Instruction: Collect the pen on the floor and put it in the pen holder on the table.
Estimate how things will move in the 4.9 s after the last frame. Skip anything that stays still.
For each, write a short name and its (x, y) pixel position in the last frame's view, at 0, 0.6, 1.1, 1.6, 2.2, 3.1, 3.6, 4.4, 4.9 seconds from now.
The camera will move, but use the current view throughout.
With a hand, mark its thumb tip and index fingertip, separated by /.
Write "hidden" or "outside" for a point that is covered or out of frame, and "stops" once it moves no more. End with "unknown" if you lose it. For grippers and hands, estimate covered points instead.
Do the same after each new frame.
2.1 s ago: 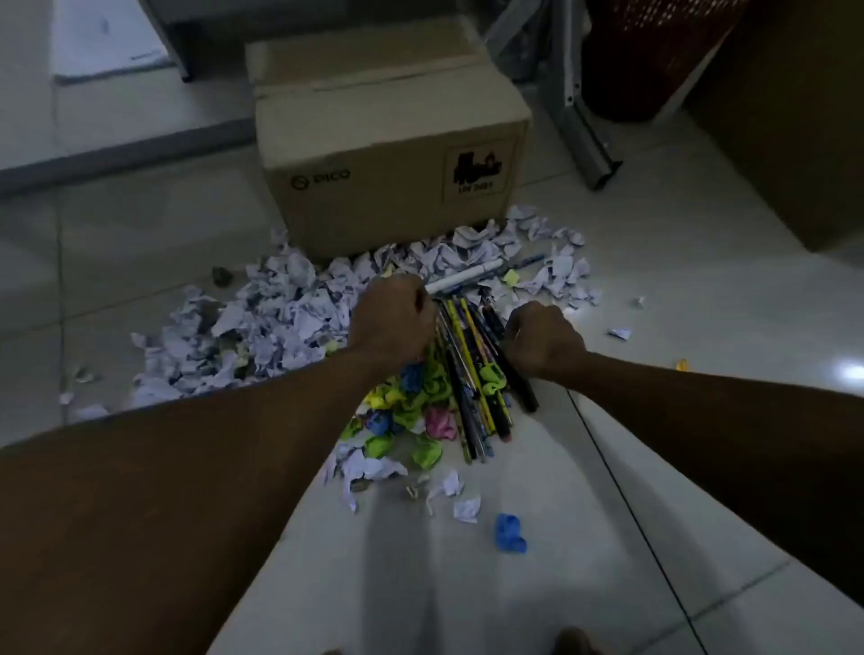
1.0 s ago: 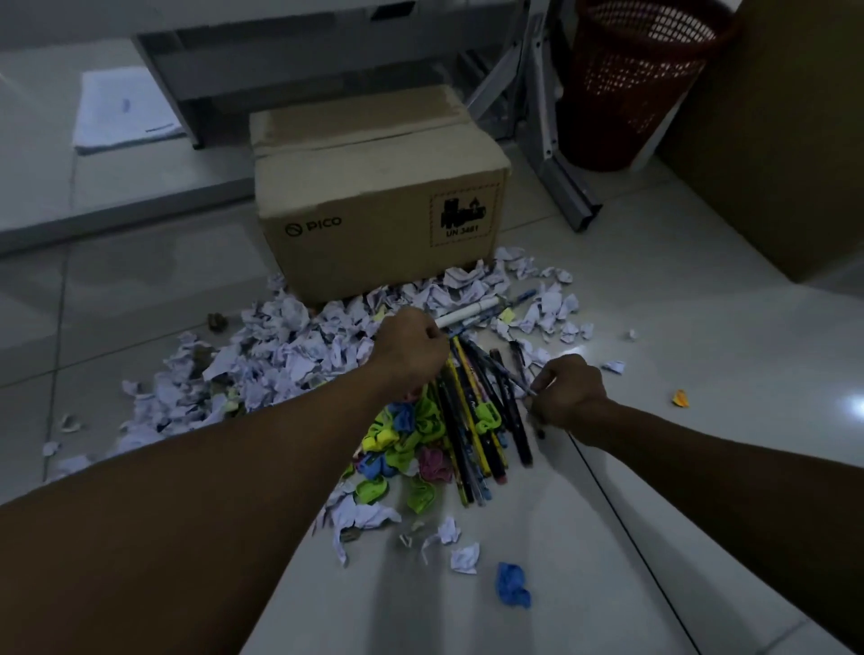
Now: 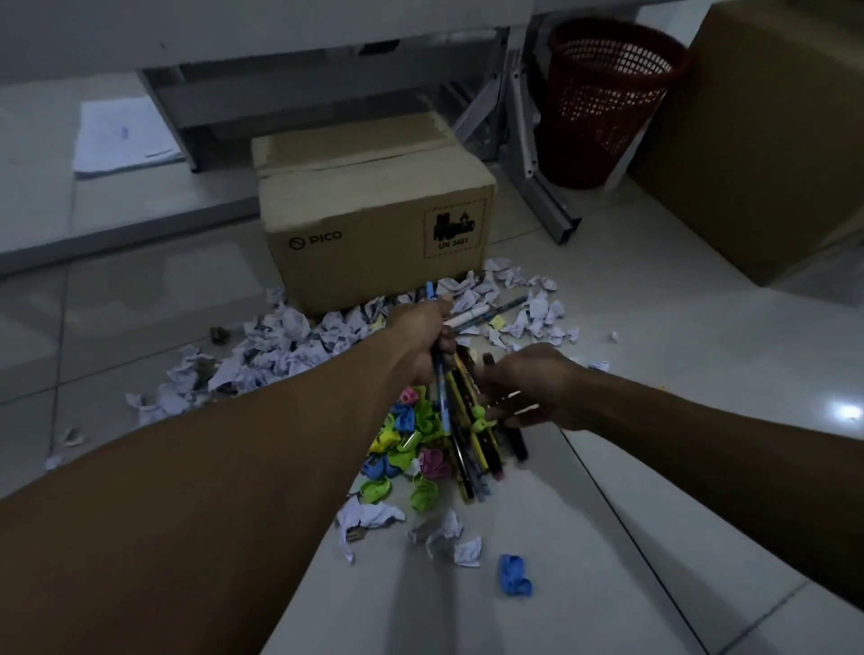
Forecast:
bunch of dark pens: (439, 358) (405, 387) (442, 369) (392, 378) (376, 375) (323, 365) (379, 352) (378, 360) (381, 351)
left hand: (450, 303)/(457, 311) (426, 337)/(432, 342) (484, 330)/(470, 344) (421, 315)/(412, 335) (396, 318)/(395, 339) (350, 328)/(344, 338) (405, 317)/(400, 328) (404, 328)/(399, 339) (406, 317)/(402, 329)
right hand: (473, 375)/(480, 391) (497, 398)/(516, 362) (475, 353)/(472, 361) (486, 388)/(497, 380) (474, 366)/(491, 362) (444, 322)/(440, 310) (479, 302)/(475, 286) (460, 321)/(473, 307) (472, 304)/(469, 300)

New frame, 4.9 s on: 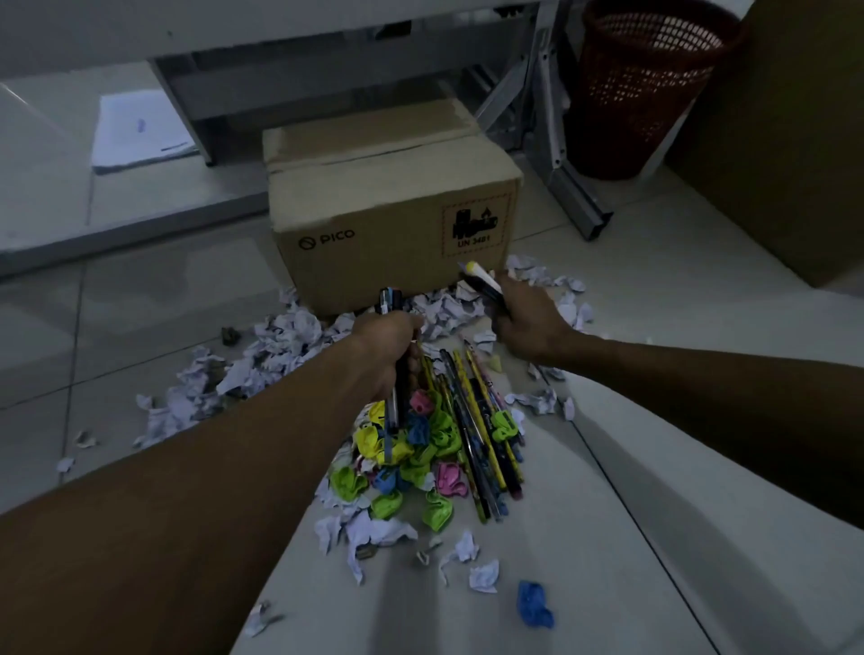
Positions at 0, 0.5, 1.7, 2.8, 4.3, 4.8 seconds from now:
bunch of dark pens: (396, 359) (389, 374) (383, 378) (476, 372) (549, 453) (528, 465)
left hand: (423, 323)/(418, 337) (423, 332)/(422, 334) (404, 330)/(403, 350) (461, 269)/(494, 338) (445, 410)/(427, 407) (479, 394)/(423, 378)
right hand: (495, 308)/(491, 303) (473, 376)/(502, 378) (486, 361)/(498, 353) (455, 311)/(428, 336) (491, 464)/(533, 463) (481, 489)/(526, 464)

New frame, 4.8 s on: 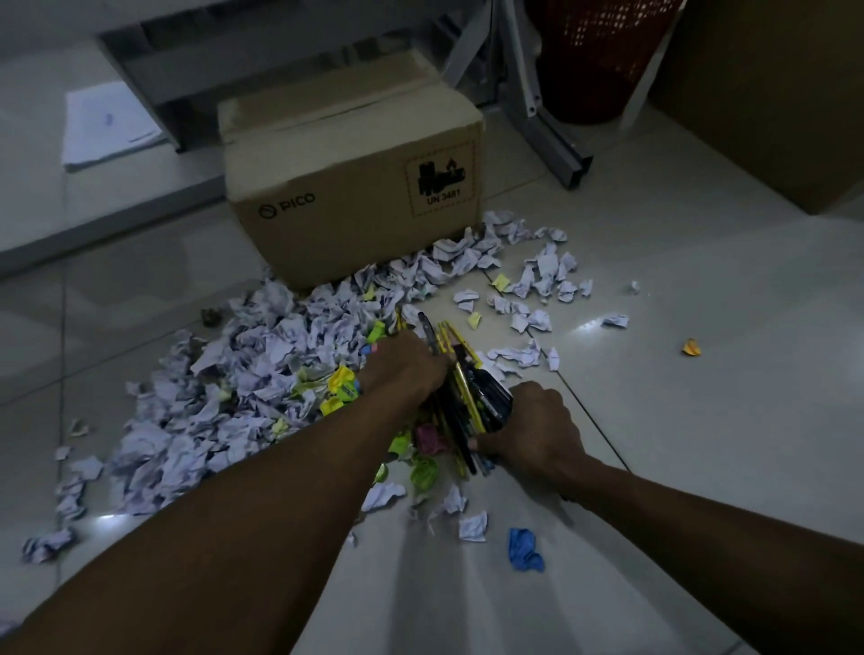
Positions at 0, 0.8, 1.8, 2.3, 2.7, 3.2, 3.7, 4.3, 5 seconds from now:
bunch of dark pens: (510, 416) (525, 424) (510, 416) (509, 373) (524, 296) (510, 305) (531, 377) (546, 383) (535, 388)
bunch of colourful pencils and pens: (448, 392) (442, 395) (390, 351) (438, 328) (366, 342) (405, 358) (413, 352) (427, 359) (443, 386)
left hand: (458, 350)/(402, 341) (435, 363)/(425, 380) (377, 298)/(379, 286) (463, 285)/(480, 318) (392, 300)/(409, 329) (434, 328)/(446, 343) (435, 346)/(407, 348) (442, 358)/(416, 362) (445, 381)/(429, 366)
right hand: (464, 443)/(509, 415) (464, 440)/(504, 428) (471, 355)/(466, 382) (470, 349)/(468, 327) (484, 255)/(495, 273) (451, 280)/(465, 296) (485, 383)/(509, 378) (505, 391)/(526, 386) (496, 397)/(513, 392)

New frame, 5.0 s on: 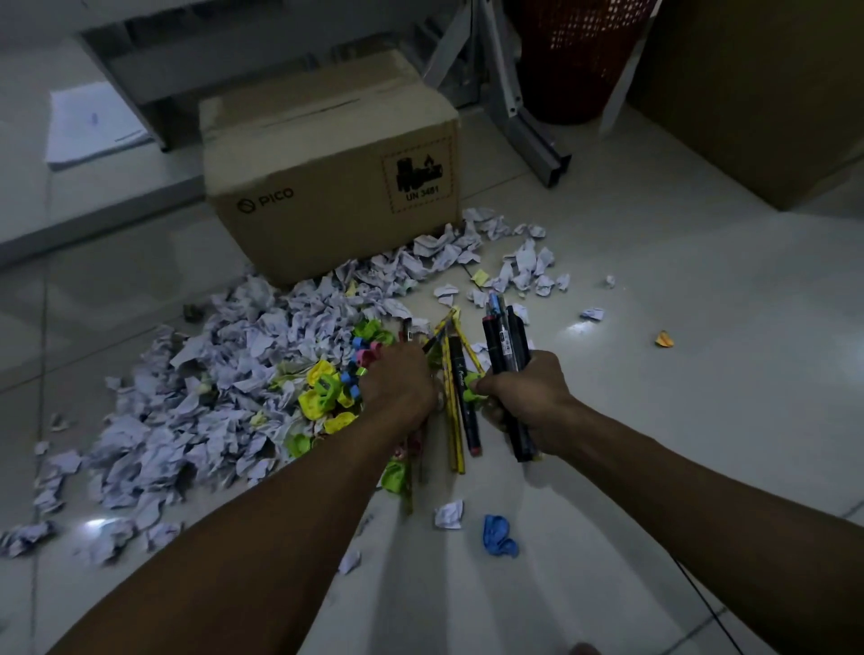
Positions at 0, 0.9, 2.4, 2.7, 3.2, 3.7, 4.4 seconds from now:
bunch of dark pens: (510, 378) (521, 364) (501, 362) (513, 376) (500, 364) (527, 344) (490, 343)
bunch of colourful pencils and pens: (412, 371) (367, 253) (346, 331) (360, 340) (392, 319) (350, 324) (423, 354)
left hand: (424, 373)/(408, 359) (388, 251)/(378, 253) (364, 308)/(368, 298) (373, 317)/(377, 325) (465, 276)/(464, 321) (391, 317)/(388, 320) (431, 369)/(417, 370)
right hand: (473, 387)/(489, 382) (484, 336)/(485, 348) (462, 333)/(464, 346) (466, 362)/(473, 368) (458, 344)/(445, 357) (481, 344)/(503, 350) (466, 362)/(495, 334)

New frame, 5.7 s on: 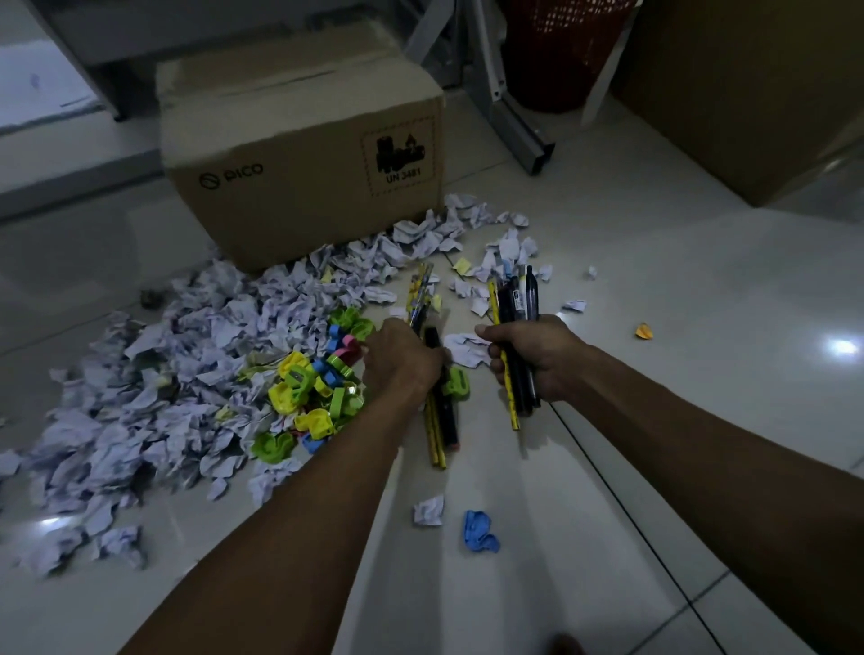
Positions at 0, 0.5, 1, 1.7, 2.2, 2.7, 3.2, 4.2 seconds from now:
bunch of dark pens: (520, 344) (526, 349) (525, 355) (515, 375) (478, 362) (473, 355) (467, 353) (505, 345)
bunch of colourful pencils and pens: (416, 331) (427, 341) (440, 346) (381, 304) (384, 307) (365, 288) (375, 286) (434, 346)
left hand: (461, 343)/(416, 342) (448, 380)/(415, 358) (432, 364)/(422, 348) (392, 293)/(398, 308) (422, 288)/(432, 297) (412, 268)/(422, 296) (425, 268)/(402, 310) (476, 339)/(467, 348)
right hand: (473, 334)/(484, 344) (482, 345)/(492, 349) (482, 350)/(497, 356) (471, 365)/(482, 370) (444, 320)/(442, 338) (417, 367)/(418, 349) (420, 340)/(415, 342) (458, 311)/(457, 324)

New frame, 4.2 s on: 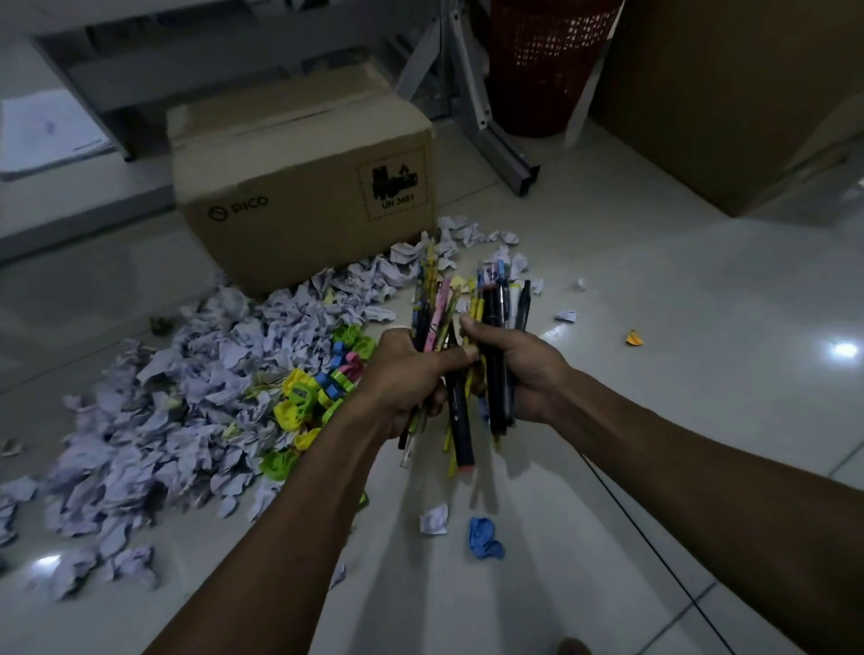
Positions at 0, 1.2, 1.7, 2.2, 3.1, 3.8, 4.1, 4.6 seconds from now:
bunch of dark pens: (499, 354) (509, 342) (495, 310) (501, 301) (518, 295) hidden hidden hidden
bunch of colourful pencils and pens: (432, 358) (399, 289) (361, 316) (371, 314) (441, 287) hidden hidden hidden
left hand: (471, 349)/(463, 358) (436, 264)/(429, 276) (387, 294)/(389, 307) (400, 291)/(401, 311) (480, 276)/(465, 284) unknown
right hand: (454, 324)/(453, 336) (468, 317)/(463, 325) (459, 276)/(460, 293) (461, 269)/(467, 282) (474, 278)/(485, 291) unknown

